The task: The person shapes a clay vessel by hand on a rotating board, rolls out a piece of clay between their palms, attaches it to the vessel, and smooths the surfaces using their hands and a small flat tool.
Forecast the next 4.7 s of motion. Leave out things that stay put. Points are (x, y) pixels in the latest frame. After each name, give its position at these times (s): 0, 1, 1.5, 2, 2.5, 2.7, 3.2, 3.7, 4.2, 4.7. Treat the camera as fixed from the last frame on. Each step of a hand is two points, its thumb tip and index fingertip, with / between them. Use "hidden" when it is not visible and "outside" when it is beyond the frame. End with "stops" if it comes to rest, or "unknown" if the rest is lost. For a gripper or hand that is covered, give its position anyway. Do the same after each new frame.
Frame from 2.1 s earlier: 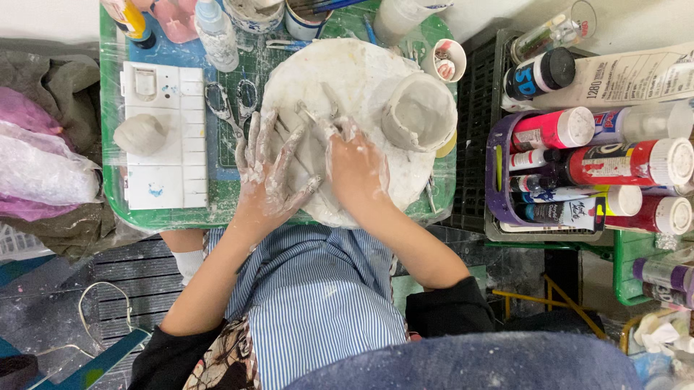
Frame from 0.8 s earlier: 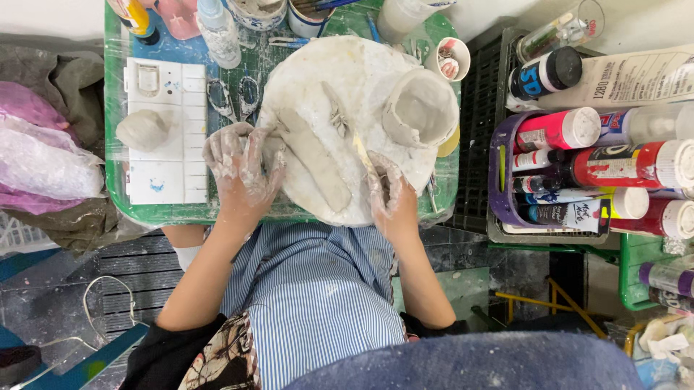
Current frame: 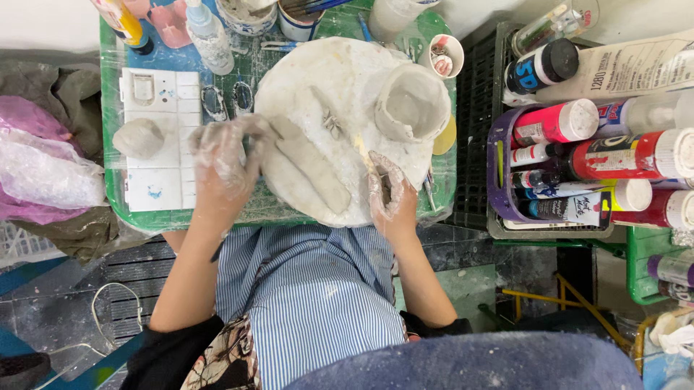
gray clay vessel: (413, 103) (395, 68) (361, 61) (370, 62) stops
flat clay strip: (311, 165) (311, 165) (380, 178) (391, 174) (390, 173) (392, 170) (387, 169) (376, 179) (394, 172) (398, 177)
small flat wooden tool: (364, 155) (409, 170) (372, 200) (378, 199) (388, 214) (390, 216) (352, 157) (373, 137) (449, 177) (436, 168)
small clay offcut: hidden hidden hidden hidden (354, 199) (355, 198) (345, 193) (308, 142) (328, 148) (328, 148)
left hand: (255, 138)/(254, 119) (307, 182)/(305, 158) (334, 213)/(333, 191) (341, 216)/(348, 194) (338, 216)/(349, 195) (347, 215)/(344, 180) (340, 204)/(337, 180) (316, 160)/(320, 138) (372, 190)/(372, 161) (397, 189)/(393, 152)
right hand: (373, 177)/(376, 156) (416, 205)/(419, 168) (389, 231)/(388, 206) (383, 233)/(388, 213) (404, 251)/(401, 231) (406, 243)/(410, 221) (367, 182)/(374, 167) (391, 158)/(390, 144) (454, 195)/(458, 183) (441, 191)/(452, 177)

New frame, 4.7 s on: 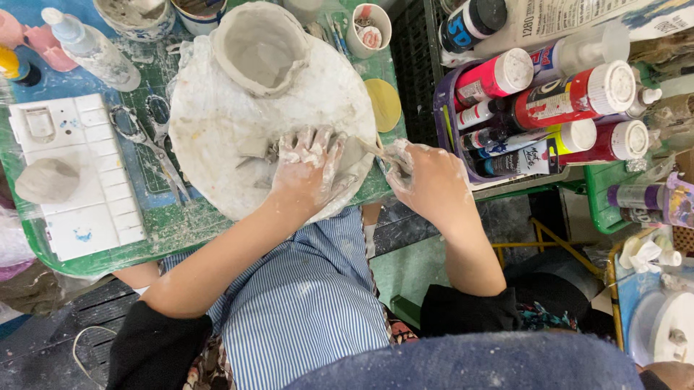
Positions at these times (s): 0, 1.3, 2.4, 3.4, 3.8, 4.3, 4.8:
flat clay strip: (347, 165) (299, 180) (312, 176) (316, 182) (315, 124) (269, 112) (264, 104)
small flat wooden tool: (376, 151) (285, 147) (331, 127) (340, 134) stops
left hand: (348, 178)/(337, 139) (258, 181)/(230, 140) (294, 200)/(280, 165) (297, 208)/(277, 168) (304, 148)/(279, 101) (248, 134)/(203, 103) (249, 133)/(220, 99)
right hand: (389, 172)/(398, 155) (309, 160)/(307, 143) (340, 173)/(340, 147) (337, 192)/(349, 172) (333, 139)/(348, 93) (310, 116)/(305, 88) (306, 111)/(306, 86)

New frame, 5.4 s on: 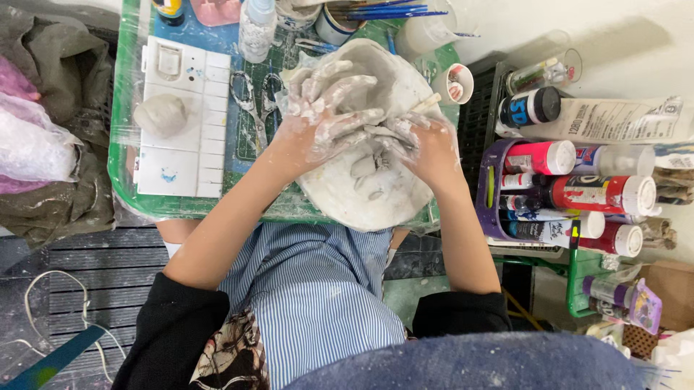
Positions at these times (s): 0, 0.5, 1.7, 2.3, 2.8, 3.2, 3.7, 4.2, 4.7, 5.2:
flat clay strip: (374, 128) (368, 123) (370, 121) (370, 119) (373, 121) (372, 121) (370, 116) stops
left hand: (369, 140)/(382, 113) (357, 128)/(349, 70) (355, 135)/(349, 117) (357, 128)/(351, 117) (358, 132)/(353, 116) (351, 132)/(347, 112) (354, 119)/(348, 106) stops
right hand: (389, 146)/(396, 122) (389, 141)/(394, 119) (387, 137)/(394, 121) (388, 139)/(395, 116) (386, 138)/(395, 119) (385, 136)/(395, 118) (382, 132)/(393, 116) (380, 131)/(392, 118) (381, 132)/(390, 119) (386, 132)/(395, 115)

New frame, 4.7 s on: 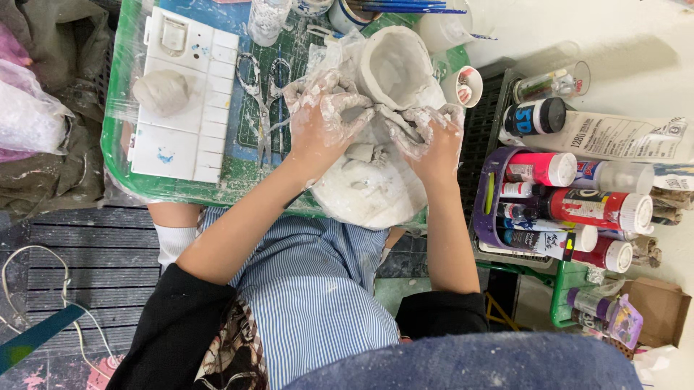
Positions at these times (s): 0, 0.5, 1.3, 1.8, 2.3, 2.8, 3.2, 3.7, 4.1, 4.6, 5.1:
flat clay strip: (385, 113) (386, 112) (386, 112) (384, 127) (409, 177) (416, 192) (415, 191) (411, 189) (409, 187) (410, 185) (408, 202)
small flat wooden tool: hidden hidden hidden hidden (428, 125) (417, 135) (437, 186) (428, 184) (416, 185) (415, 182) (426, 192)
left hand: (371, 118)/(366, 107) (372, 117)/(366, 106) (370, 115)/(365, 104) (368, 133)/(365, 115) (399, 183)/(393, 165) (388, 182)/(392, 158) (390, 178)/(391, 154) (387, 180)/(385, 160) (390, 181)/(387, 170) (391, 178)/(388, 161) (378, 180)/(381, 166)
right hand: (394, 131)/(405, 119) (398, 132)/(409, 116) (397, 132)/(407, 114) (392, 147)/(406, 129) (412, 189)/(422, 178) (428, 154)/(444, 130) (438, 202)/(448, 192) (429, 207)/(438, 196) (415, 241)/(427, 215) (423, 207)/(423, 204) (429, 212)/(440, 200)

